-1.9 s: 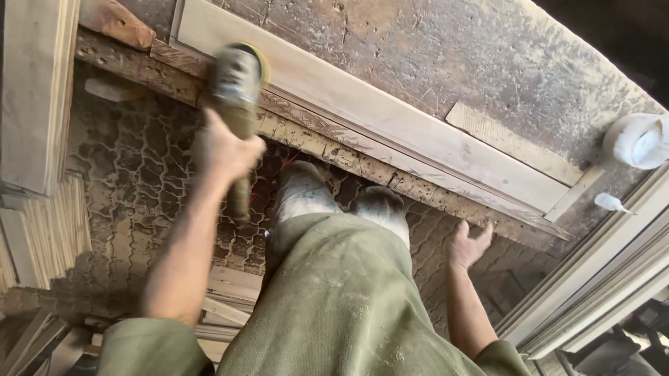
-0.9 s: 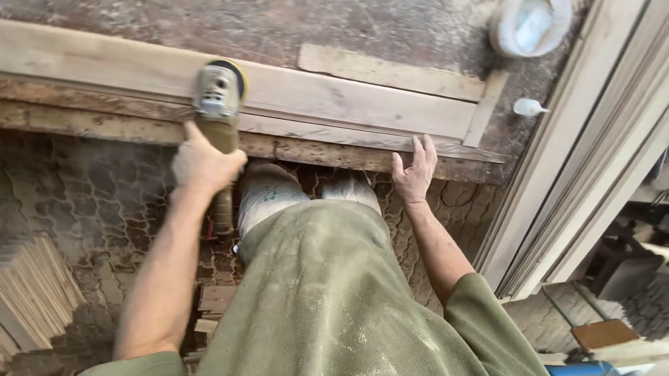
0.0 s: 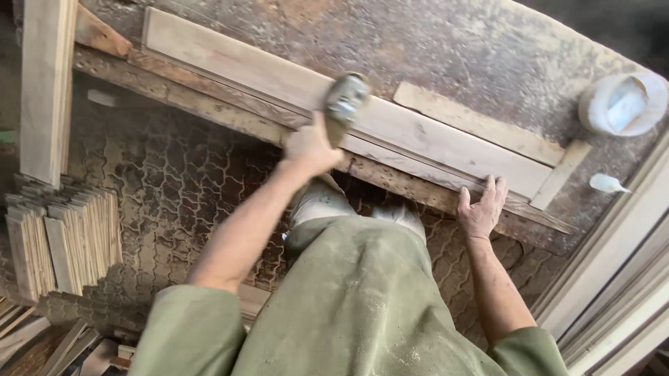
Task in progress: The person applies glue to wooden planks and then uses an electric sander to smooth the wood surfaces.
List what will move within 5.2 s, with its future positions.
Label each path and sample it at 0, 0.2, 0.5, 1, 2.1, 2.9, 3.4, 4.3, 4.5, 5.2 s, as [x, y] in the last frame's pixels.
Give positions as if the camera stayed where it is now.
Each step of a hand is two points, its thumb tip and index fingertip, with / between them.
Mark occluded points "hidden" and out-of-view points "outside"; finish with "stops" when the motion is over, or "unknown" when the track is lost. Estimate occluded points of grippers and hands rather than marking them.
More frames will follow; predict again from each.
electric disc sander with yellow pad: [332, 127] [220, 105] [155, 93] [356, 144] [366, 147] [377, 144] [281, 102] [274, 105] [182, 55] [418, 131]
left hand: [333, 151]/[318, 117] [238, 135]/[207, 105] [184, 118]/[145, 98] [360, 163]/[337, 140] [375, 169]/[347, 143] [379, 165]/[356, 135] [299, 133]/[266, 107] [287, 129]/[257, 104] [206, 90]/[170, 65] [411, 154]/[395, 126]
right hand: [462, 190]/[492, 175] [462, 186]/[493, 169] [462, 180]/[492, 165] [459, 182]/[479, 162] [467, 180]/[483, 164] [491, 170]/[522, 152] [494, 163]/[526, 146] [487, 161]/[528, 141] [494, 158]/[538, 143] [509, 161]/[532, 146]

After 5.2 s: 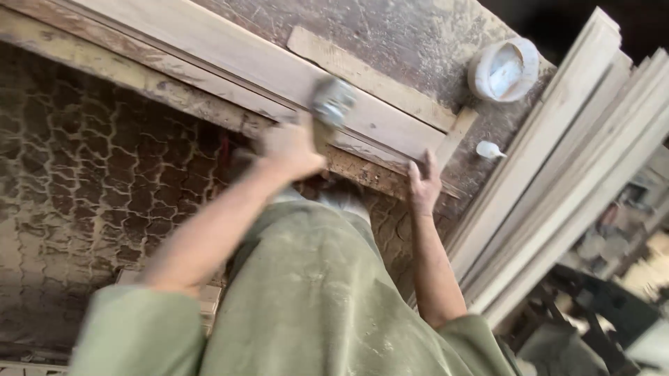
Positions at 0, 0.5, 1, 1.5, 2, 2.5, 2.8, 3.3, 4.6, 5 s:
electric disc sander with yellow pad: [321, 131] [325, 137] outside [51, 69] [147, 123] [354, 194] [284, 244] [199, 333] [176, 313] [111, 276]
long pale wooden plank: [274, 71] [274, 71] [274, 71] [274, 71] [274, 71] [274, 71] [274, 71] [274, 71] [243, 78] [218, 101]
left hand: [314, 155]/[298, 125] [318, 158]/[304, 122] [39, 87]/outside [60, 101]/[30, 74] [165, 150]/[121, 119] [358, 224]/[339, 202] [303, 266]/[283, 247] [208, 361]/[202, 315] [189, 320]/[166, 293] [136, 274]/[112, 279]
right hand: [408, 161]/[426, 148] [407, 164]/[429, 153] [345, 143]/[376, 121] [331, 125]/[359, 103] [344, 130]/[358, 110] [347, 244]/[345, 233] [308, 296]/[317, 291] [286, 334]/[291, 328] [263, 86]/[292, 80] [271, 139]/[291, 124]

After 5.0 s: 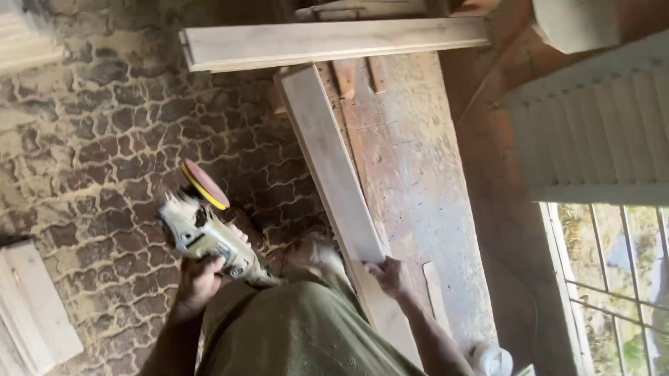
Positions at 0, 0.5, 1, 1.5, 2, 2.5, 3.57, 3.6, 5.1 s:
electric disc sander with yellow pad: [214, 245] [79, 225] [26, 227] [32, 267] [64, 142] [267, 63] [381, 207] [379, 210] [364, 168]
long pale wooden plank: [350, 219] [261, 136] [245, 106] [241, 117] outside stops
long pale wooden plank: outside outside outside outside outside outside [463, 334] [464, 335] [388, 160]
left hand: [223, 261]/[220, 249] [98, 223]/[102, 193] [41, 229]/[41, 213] [50, 260]/[49, 244] [84, 156]/[83, 132] [270, 77]/[286, 84] [379, 219]/[380, 212] [378, 221]/[379, 213] [366, 184]/[360, 169]
right hand: [365, 266]/[372, 268] [283, 134]/[297, 131] [251, 70]/[267, 68] [257, 109]/[214, 81] [269, 116]/[265, 119] [332, 199]/[324, 215] [379, 330]/[402, 350] [380, 329]/[402, 350] [363, 160]/[382, 150]

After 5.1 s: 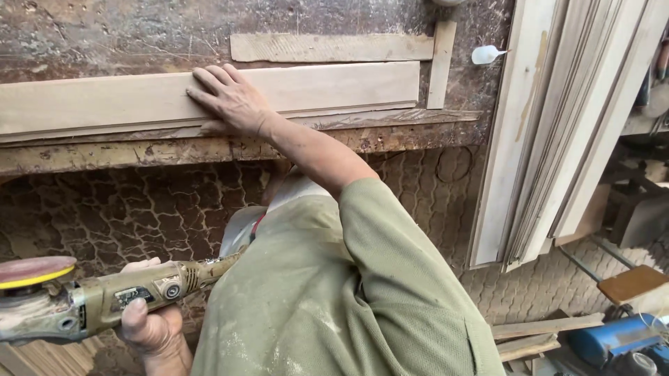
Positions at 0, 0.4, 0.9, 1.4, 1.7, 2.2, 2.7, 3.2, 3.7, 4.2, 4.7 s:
electric disc sander with yellow pad: [113, 300] [137, 262] [147, 234] [119, 222] [163, 208] [10, 188] [1, 175] outside outside outside [227, 166]
long pale wooden plank: [193, 101] [207, 86] [194, 109] stops
left hand: [137, 304]/[139, 263] [151, 275]/[122, 245] [160, 242]/[140, 221] [148, 221]/[144, 208] [193, 207]/[184, 201] [55, 187]/[28, 169] outside/[8, 193] outside outside outside [218, 188]/[234, 185]
right hand: [196, 133]/[187, 85] [250, 114]/[245, 69] [224, 247]/[218, 202] [221, 264]/[230, 234] [243, 256]/[244, 229] [214, 195]/[218, 163] outside/[23, 166] outside outside outside [207, 174]/[220, 160]

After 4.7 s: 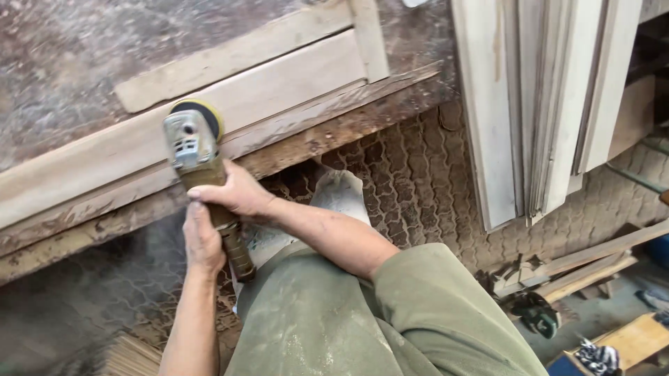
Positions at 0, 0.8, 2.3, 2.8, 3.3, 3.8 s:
electric disc sander with yellow pad: [204, 180] [366, 100] [321, 154] [259, 157] [96, 226] [365, 107]
left hand: [201, 204]/[219, 195] [362, 120]/[362, 123] [311, 188]/[316, 178] [259, 176]/[255, 177] [90, 251]/[125, 237] [369, 124]/[358, 132]
right hand: [186, 195]/[197, 176] [352, 110]/[350, 100] [306, 163]/[311, 154] [247, 168]/[250, 157] [76, 247]/[91, 226] [362, 113]/[356, 102]

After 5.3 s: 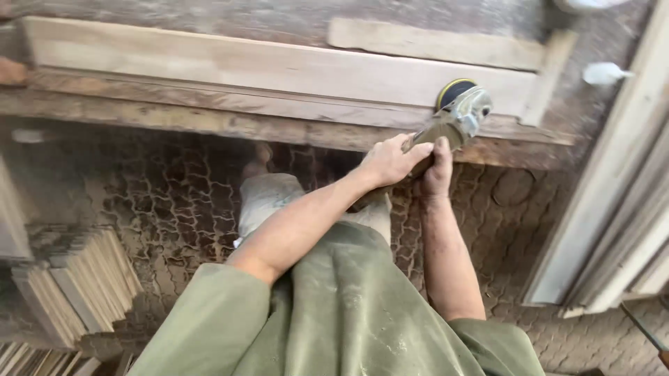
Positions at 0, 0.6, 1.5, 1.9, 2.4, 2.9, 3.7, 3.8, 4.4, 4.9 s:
electric disc sander with yellow pad: [434, 141] [84, 93] [76, 104] [271, 111] [40, 84] [142, 88] [317, 92] [397, 92] [271, 86] [72, 93]
left hand: [430, 149]/[415, 143] [71, 111]/[99, 115] [56, 123]/[94, 122] [252, 128]/[256, 135] [18, 101]/[72, 103] [115, 101]/[150, 120] [301, 106]/[300, 115] [384, 109]/[378, 112] [259, 108]/[262, 117] [49, 106]/[106, 117]
right hand: [440, 138]/[427, 130] [75, 107]/[87, 89] [54, 116]/[71, 103] [264, 123]/[264, 130] [17, 98]/[51, 87] [123, 94]/[127, 99] [310, 101]/[311, 99] [392, 109]/[386, 107] [255, 96]/[262, 87] [39, 108]/[75, 99]

